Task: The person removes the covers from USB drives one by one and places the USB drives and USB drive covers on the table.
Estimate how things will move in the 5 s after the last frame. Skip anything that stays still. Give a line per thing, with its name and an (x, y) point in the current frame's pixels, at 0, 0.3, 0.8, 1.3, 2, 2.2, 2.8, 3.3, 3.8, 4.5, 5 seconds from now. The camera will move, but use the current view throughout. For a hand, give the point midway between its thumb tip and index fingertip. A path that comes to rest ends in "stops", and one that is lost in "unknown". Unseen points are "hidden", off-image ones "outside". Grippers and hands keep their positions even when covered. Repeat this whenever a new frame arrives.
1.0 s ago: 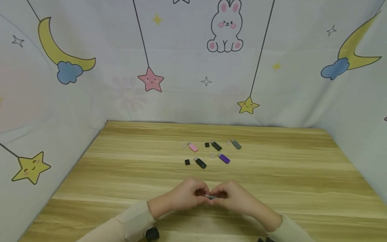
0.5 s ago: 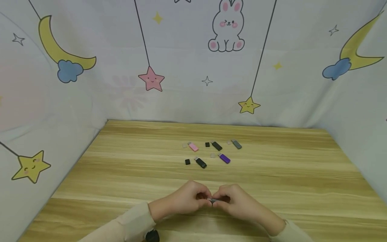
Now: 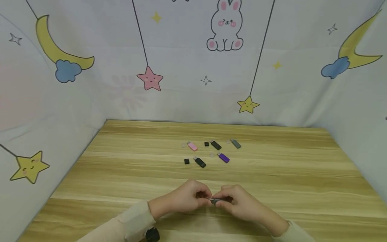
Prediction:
gray USB drive: (217, 201) (221, 195) (231, 180) (239, 162) (244, 149) (244, 148) (247, 147) (245, 153) stops
clear USB drive cover: (209, 200) (211, 194) (214, 178) (218, 161) (227, 144) (228, 142) (232, 140) (234, 146) (234, 149) hidden hidden
left hand: (209, 201) (209, 196) (212, 178) (216, 163) (224, 146) (226, 142) (229, 141) (231, 146) (231, 149) stops
right hand: (209, 202) (214, 195) (224, 179) (233, 163) (238, 149) (239, 146) (240, 144) (238, 149) (238, 152) stops

